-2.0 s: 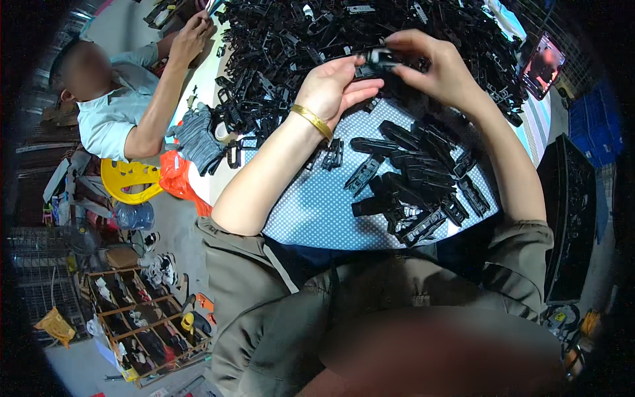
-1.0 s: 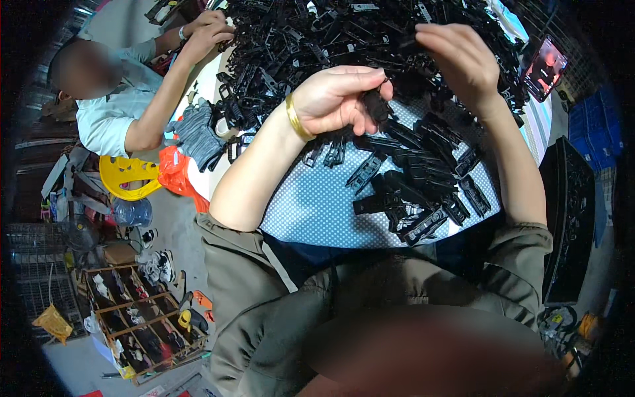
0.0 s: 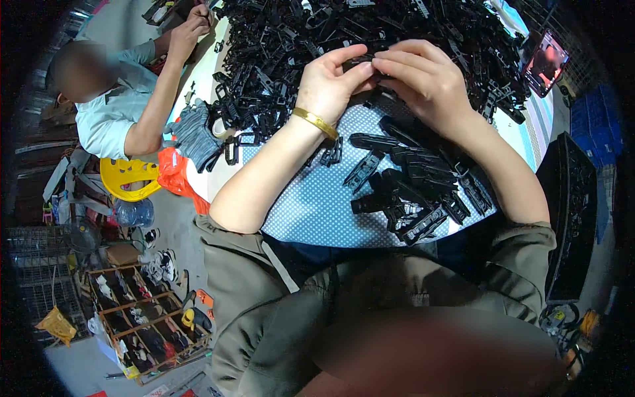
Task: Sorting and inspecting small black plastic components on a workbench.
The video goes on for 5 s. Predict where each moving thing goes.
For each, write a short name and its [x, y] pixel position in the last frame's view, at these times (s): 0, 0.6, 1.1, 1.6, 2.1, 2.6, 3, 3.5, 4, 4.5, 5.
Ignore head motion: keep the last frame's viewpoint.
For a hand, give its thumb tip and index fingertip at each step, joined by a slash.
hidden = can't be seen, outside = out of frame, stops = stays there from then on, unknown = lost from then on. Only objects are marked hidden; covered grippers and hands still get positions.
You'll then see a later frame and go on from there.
black plastic clip body: hidden hidden hidden hidden [389, 36] [360, 59] [365, 64] [370, 66] [381, 67] [399, 89] [374, 69]
small black plastic insert: hidden hidden hidden hidden [411, 33] [383, 57] [380, 63] hidden hidden hidden hidden
left hand: [370, 65]/[367, 49] [415, 139]/[425, 110] [373, 71]/[371, 61] [446, 57]/[453, 51] [386, 42]/[391, 26] [364, 63]/[363, 48] [359, 71]/[362, 45] [367, 66]/[373, 50] [363, 61]/[372, 52] [383, 78]/[389, 70] [358, 64]/[367, 55]
right hand: [395, 77]/[384, 57] [407, 64]/[403, 68] [408, 63]/[412, 52] [476, 10]/[478, 1] [416, 37]/[412, 23] [399, 65]/[394, 50] [399, 74]/[392, 59] [399, 74]/[390, 61] [414, 45]/[405, 25] [422, 16]/[427, 14] [404, 77]/[392, 54]

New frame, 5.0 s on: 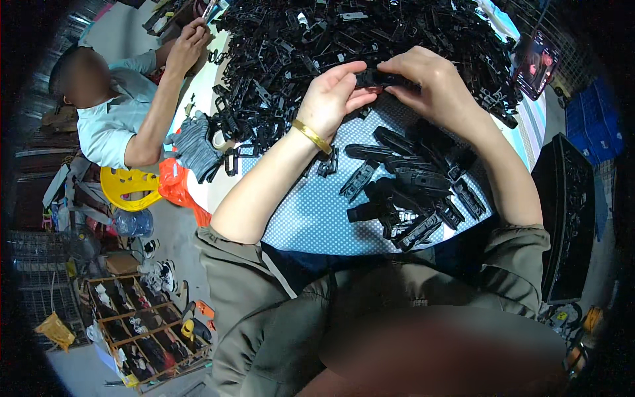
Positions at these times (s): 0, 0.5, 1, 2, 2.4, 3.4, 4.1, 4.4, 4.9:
black plastic clip body: [369, 80] [368, 75] [405, 129] [396, 135] stops
black plastic clip cover: [388, 77] [374, 73] [408, 128] [399, 134] stops
black plastic clip body: hidden hidden hidden [364, 91] [367, 77] [374, 86] [389, 94] [382, 88] [342, 57]
small black plastic insert: hidden hidden hidden hidden [388, 75] hidden [400, 94] [392, 88] [352, 52]
left hand: [353, 76]/[362, 67] [368, 80]/[366, 57] [397, 143]/[413, 116] [372, 81]/[366, 63] [370, 83]/[369, 66] [365, 78]/[378, 68] [371, 86]/[382, 81] [362, 81]/[374, 77] [320, 59]/[331, 51]
right hand: [397, 88]/[386, 66] [382, 85]/[376, 64] [443, 45]/[461, 43] [420, 103]/[425, 88] [400, 79]/[389, 60] [384, 93]/[371, 72] [432, 29]/[432, 20] [415, 51]/[410, 34] [411, 69]/[411, 62]

